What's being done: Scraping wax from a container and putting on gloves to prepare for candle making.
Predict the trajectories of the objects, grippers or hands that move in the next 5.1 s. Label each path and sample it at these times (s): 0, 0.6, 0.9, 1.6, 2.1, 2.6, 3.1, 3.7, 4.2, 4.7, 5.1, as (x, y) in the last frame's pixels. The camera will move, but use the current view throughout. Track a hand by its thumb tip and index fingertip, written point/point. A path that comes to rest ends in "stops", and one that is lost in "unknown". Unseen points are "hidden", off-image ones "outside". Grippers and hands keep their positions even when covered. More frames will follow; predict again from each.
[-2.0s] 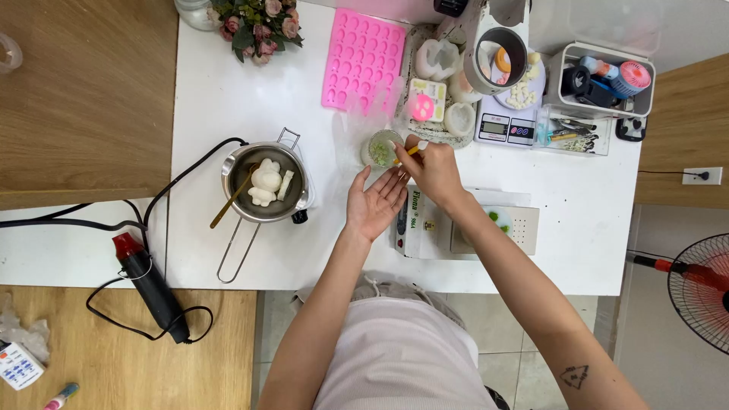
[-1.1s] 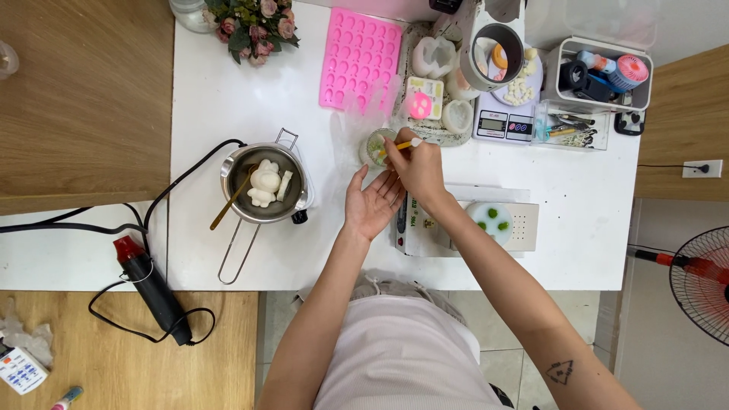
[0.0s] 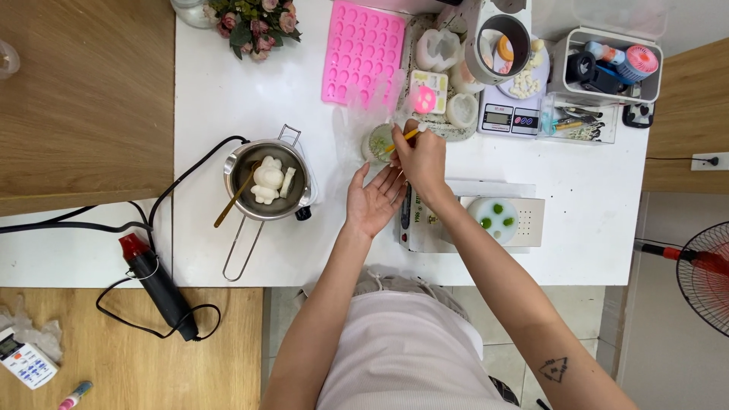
ribbed glass cup with green wax bits: (382, 143) (387, 139) (389, 144) (389, 144) (390, 149) (373, 139) (313, 54) (316, 37) (324, 22) stops
yellow-handled scraper tool: (403, 139) (408, 167) (411, 181) (437, 162) (469, 170) (427, 213) (406, 205) (407, 200) (451, 138) (393, 51) (389, 60)
clear plastic glove: (364, 115) (364, 115) (364, 115) (364, 115) (364, 115) (364, 115) (364, 115) (364, 115) (364, 115) (364, 115) (365, 150)
left hand: (367, 166)/(395, 163) (388, 178)/(363, 129) (386, 168)/(373, 124) (387, 165)/(375, 127) (392, 172)/(382, 127) (385, 159)/(357, 119) (318, 85)/(302, 26) (314, 75)/outside (380, 202)/(371, 202) (352, 212)/(359, 183) (390, 200)/(368, 185)
right hand: (393, 127)/(398, 143) (395, 162)/(402, 159) (400, 178)/(405, 172) (433, 146)/(431, 166) (452, 156)/(449, 163) (391, 224)/(405, 220) (374, 229)/(386, 215) (375, 231)/(381, 218) (436, 198)/(428, 168) (398, 84)/(390, 67) (405, 93)/(389, 76)

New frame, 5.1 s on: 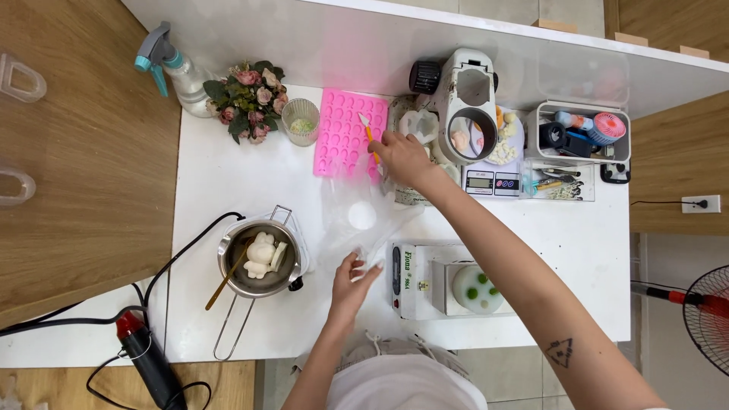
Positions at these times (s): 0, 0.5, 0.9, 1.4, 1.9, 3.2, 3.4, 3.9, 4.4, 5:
yellow-handled scraper tool: (371, 141) (392, 159) stops
clear plastic glove: (355, 219) (362, 206) (405, 224) (466, 236) (471, 261) (388, 231) (386, 220) (362, 238) (324, 260) (351, 230)
left hand: (380, 268)/(359, 252) (363, 236)/(371, 231) (414, 273)/(424, 258) (434, 344)/(451, 320) (421, 364)/(423, 323) (368, 279)/(380, 235) (357, 228)/(370, 197) (341, 191)/(371, 141) (261, 184)/(300, 117) (337, 177)/(378, 92)
right hand: (390, 165)/(374, 151) (383, 287)/(373, 277) (411, 290)/(402, 267) (467, 327)/(469, 299) (468, 360)/(448, 337) (420, 264)/(429, 265) (379, 284)/(387, 280) (337, 320)/(344, 316) (329, 358)/(327, 354) (316, 252)/(350, 202)

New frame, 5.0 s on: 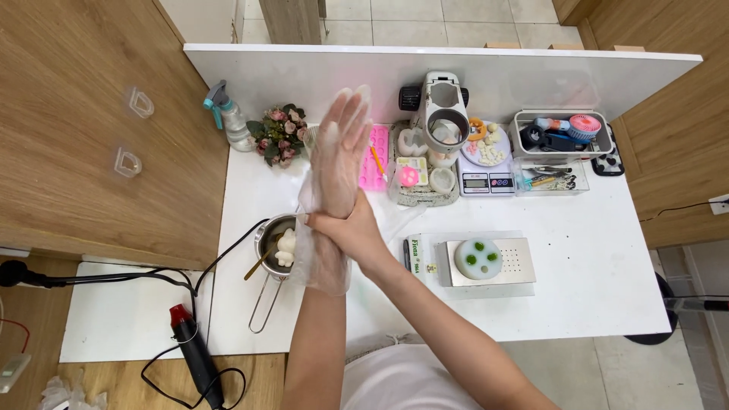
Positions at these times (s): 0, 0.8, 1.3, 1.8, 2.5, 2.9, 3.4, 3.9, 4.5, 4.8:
yellow-handled scraper tool: (377, 161) (377, 161) (377, 161) (377, 161) (377, 161) (377, 161) (377, 161) (377, 161) (364, 143) (365, 145)
clear plastic glove: (393, 222) (393, 222) (362, 207) (382, 165) (384, 124) (396, 154) (418, 193) (370, 153) hidden hidden
left hand: (312, 132)/(337, 89) (181, 167)/(217, 115) (354, 244)/(329, 188) (380, 257)/(377, 247) (392, 262)/(389, 252) (416, 253)/(415, 252) (446, 311)/(449, 308) (418, 310)/(426, 302) (394, 323)/(403, 312) (368, 320)/(373, 310)
right hand: (313, 213)/(340, 186) (354, 255)/(354, 275) (392, 246)/(387, 251) (406, 265)/(401, 238) (428, 219)/(432, 186) (443, 183)/(419, 172) (481, 170)/(448, 154) (395, 189)/(390, 195) (378, 176)/(383, 170) (384, 171)/(383, 173)

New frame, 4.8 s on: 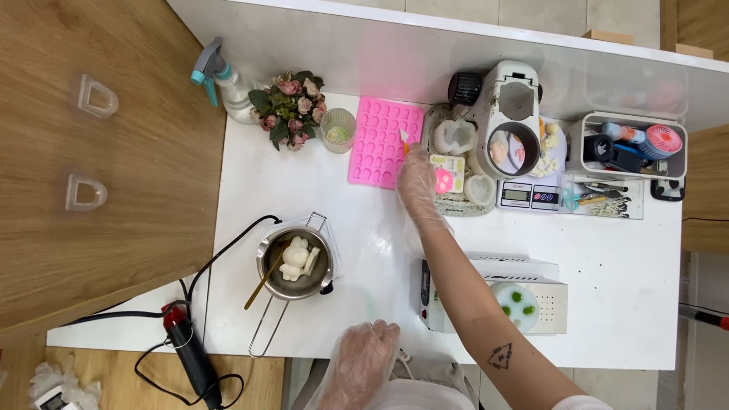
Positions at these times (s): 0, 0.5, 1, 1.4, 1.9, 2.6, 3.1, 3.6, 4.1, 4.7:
ribbed glass cup with green wax bits: (338, 130) (338, 130) (338, 130) (338, 130) (353, 131) (393, 157) (412, 296) (406, 310) (413, 303) (414, 302)
yellow-handled scraper tool: (407, 149) (404, 215) outside outside (478, 263) (484, 282) (429, 354) (417, 362) (419, 347) (423, 345)
left hand: (382, 348)/(388, 336) (381, 374)/(377, 368) outside (338, 311)/(329, 295) (370, 148)/(337, 113) (388, 177)/(394, 135) (412, 316)/(415, 270) (418, 325)/(402, 274) (419, 314)/(412, 280) (423, 313)/(414, 279)
right hand: (414, 155)/(412, 155) (407, 203)/(403, 201) (411, 379)/(416, 390) (430, 338)/(434, 363) (458, 268)/(436, 271) (467, 275)/(452, 287) (430, 327)/(420, 345) (414, 332)/(411, 339) (415, 319)/(420, 339) (421, 329)/(427, 351)

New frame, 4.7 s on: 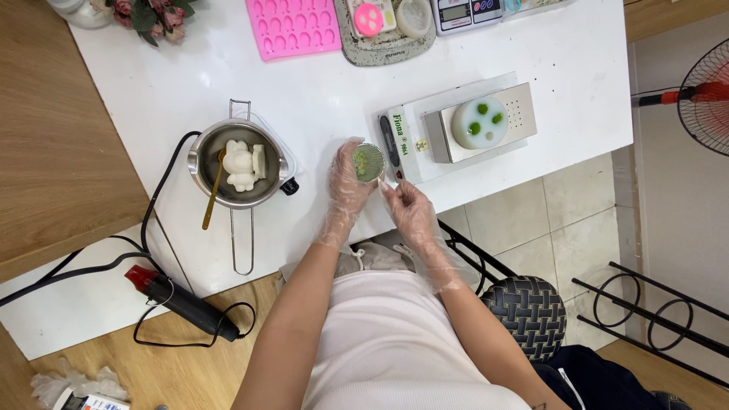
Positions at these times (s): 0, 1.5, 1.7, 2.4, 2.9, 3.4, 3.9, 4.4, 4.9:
yellow-handled scraper tool: (384, 186) (393, 187) (397, 187) (383, 168) (383, 164) (398, 177) (404, 187) (381, 166) (389, 177)
right hand: (384, 187)/(396, 206) (399, 172)/(391, 188) (405, 159)/(391, 185) (380, 164)/(382, 184) (384, 166)/(380, 179) (410, 160)/(402, 192) (406, 172)/(409, 193) (386, 165)/(385, 189) (393, 168)/(385, 189)

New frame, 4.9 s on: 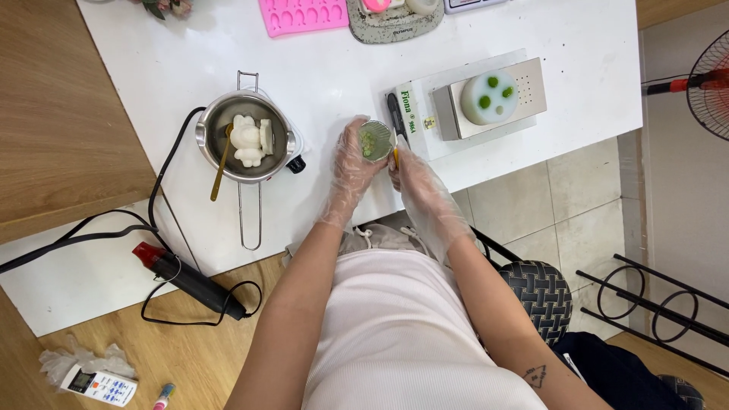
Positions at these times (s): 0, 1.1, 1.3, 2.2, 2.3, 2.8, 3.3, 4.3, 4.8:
yellow-handled scraper tool: (396, 156) (388, 151) (389, 151) (389, 152) (392, 155) (387, 154) (420, 173) (391, 152) (395, 177)
right hand: (400, 146)/(392, 169) (393, 150)/(387, 161) (395, 151)/(388, 162) (394, 153)/(393, 169) (397, 153)/(397, 172) (391, 154)/(389, 168) (421, 163)/(425, 182) (402, 160)/(406, 166) (398, 165)/(393, 181)

